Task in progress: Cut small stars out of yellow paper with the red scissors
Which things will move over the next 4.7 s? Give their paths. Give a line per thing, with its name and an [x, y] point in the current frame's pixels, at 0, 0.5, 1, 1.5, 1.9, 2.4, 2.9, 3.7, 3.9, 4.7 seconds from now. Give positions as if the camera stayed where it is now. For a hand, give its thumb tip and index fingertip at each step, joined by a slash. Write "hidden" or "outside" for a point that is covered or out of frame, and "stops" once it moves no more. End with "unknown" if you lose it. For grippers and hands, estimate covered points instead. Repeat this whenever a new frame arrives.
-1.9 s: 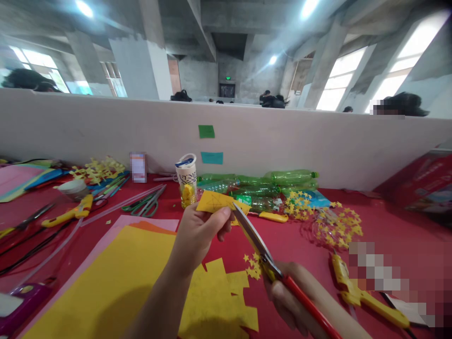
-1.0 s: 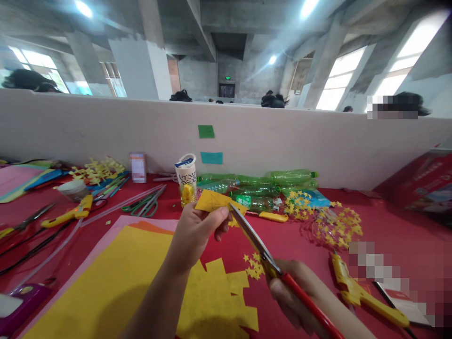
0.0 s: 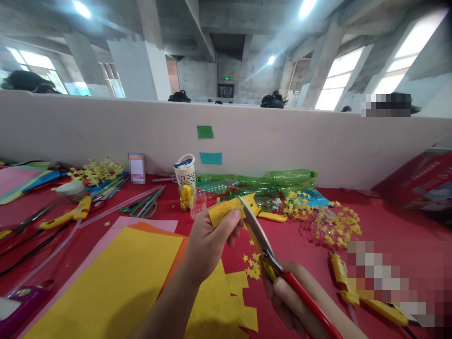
small piece of yellow paper: [227, 210] [226, 210] [216, 197] [219, 196] [219, 197] [223, 196] [229, 193] [228, 195] [228, 195] [224, 200]
left hand: [238, 210]/[240, 230] [236, 211]/[238, 233] [222, 203]/[228, 215] [224, 206]/[228, 220] [225, 207]/[228, 220] [229, 209]/[232, 219] [226, 207]/[230, 219] [224, 208]/[226, 222] [223, 207]/[226, 223] [233, 212]/[234, 233]
right hand: [274, 275]/[277, 299] [268, 272]/[282, 297] [263, 273]/[283, 300] [272, 284]/[276, 304] [267, 282]/[281, 307] [268, 276]/[282, 301] [271, 285]/[280, 304] [258, 283]/[285, 301] [260, 285]/[285, 301] [271, 278]/[276, 302]

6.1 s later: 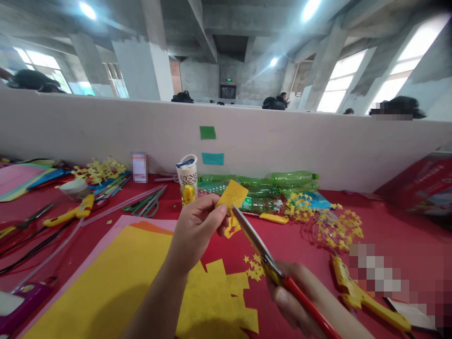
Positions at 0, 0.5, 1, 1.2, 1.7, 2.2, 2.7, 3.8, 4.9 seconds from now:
small piece of yellow paper: [232, 197] [239, 193] [244, 202] [244, 204] [242, 208] [242, 211] [242, 211] [240, 202] [239, 202]
left hand: [224, 206]/[228, 222] [229, 205]/[233, 216] [229, 208]/[232, 221] [228, 208]/[231, 222] [228, 211]/[227, 225] [227, 213]/[224, 228] [228, 213]/[225, 227] [228, 215]/[231, 229] [227, 215]/[228, 232]
right hand: [275, 287]/[285, 303] [266, 273]/[282, 298] [273, 287]/[279, 308] [272, 284]/[284, 307] [265, 283]/[290, 307] [266, 285]/[289, 305] [271, 282]/[290, 301] [273, 295]/[294, 307] [273, 289]/[291, 307]

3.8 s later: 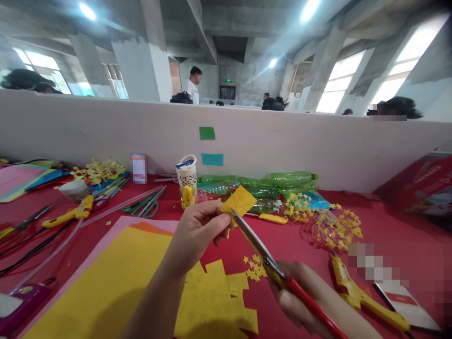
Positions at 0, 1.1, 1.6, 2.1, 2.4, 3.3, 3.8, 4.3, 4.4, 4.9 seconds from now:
small piece of yellow paper: [239, 202] [238, 202] [242, 199] [242, 199] [242, 200] [246, 205] [243, 208] [235, 208] [235, 208] [231, 210]
left hand: [227, 215]/[230, 230] [226, 215]/[226, 232] [233, 212]/[232, 232] [233, 213]/[234, 230] [229, 211]/[231, 228] [222, 205]/[224, 217] [229, 204]/[232, 212] [224, 207]/[226, 216] stops
right hand: [272, 295]/[293, 307] [272, 289]/[290, 307] [274, 283]/[279, 308] [268, 278]/[282, 306] [265, 278]/[281, 304] [271, 267]/[283, 294] [266, 274]/[281, 299] [274, 290]/[282, 305] [272, 292]/[283, 307] [274, 291]/[278, 305]

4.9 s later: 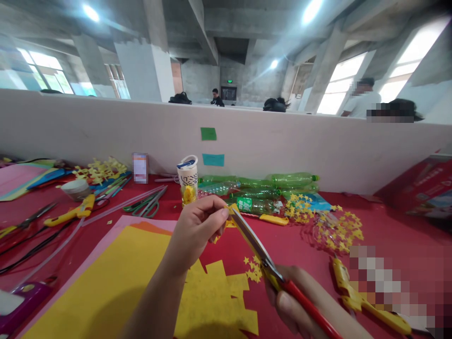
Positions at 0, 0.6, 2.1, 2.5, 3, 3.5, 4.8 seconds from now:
red-handled scissors: [273, 272] [274, 273] [273, 270] [272, 270] [272, 270] [272, 269] [314, 239]
small piece of yellow paper: [233, 211] [234, 215] [246, 219] [251, 214] [248, 213] [248, 212] [283, 239]
left hand: [225, 210]/[228, 220] [225, 212]/[227, 221] [230, 212]/[231, 226] [235, 212]/[236, 225] [233, 212]/[236, 226] [230, 211]/[235, 227] [269, 228]/[275, 237]
right hand: [275, 292]/[279, 306] [262, 288]/[286, 309] [274, 297]/[284, 309] [273, 290]/[277, 313] [270, 282]/[278, 306] [264, 282]/[278, 303] [288, 242]/[301, 274]

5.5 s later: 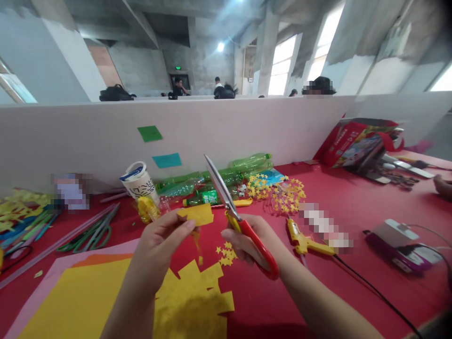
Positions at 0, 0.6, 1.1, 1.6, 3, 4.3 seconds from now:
red-handled scissors: [239, 222] [233, 235] [223, 236] [214, 242] [218, 246] [213, 247]
small piece of yellow paper: [196, 216] [182, 207] [159, 199] [165, 204] [158, 202] [166, 210]
left hand: [194, 221]/[194, 226] [182, 213]/[179, 221] [160, 205]/[161, 222] [166, 207]/[166, 218] [159, 208]/[160, 212] [169, 218]/[168, 220]
right hand: [222, 232]/[239, 244] [216, 249]/[230, 251] [212, 255]/[227, 256] [204, 256]/[219, 263] [210, 264]/[229, 267] [205, 258]/[222, 275]

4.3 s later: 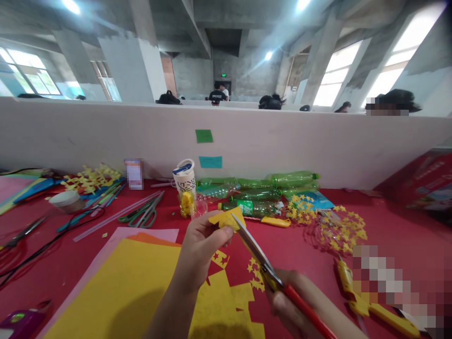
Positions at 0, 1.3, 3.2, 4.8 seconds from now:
left hand: [230, 229]/[230, 231] [227, 228]/[226, 235] [237, 224]/[237, 239] [224, 222]/[228, 234]

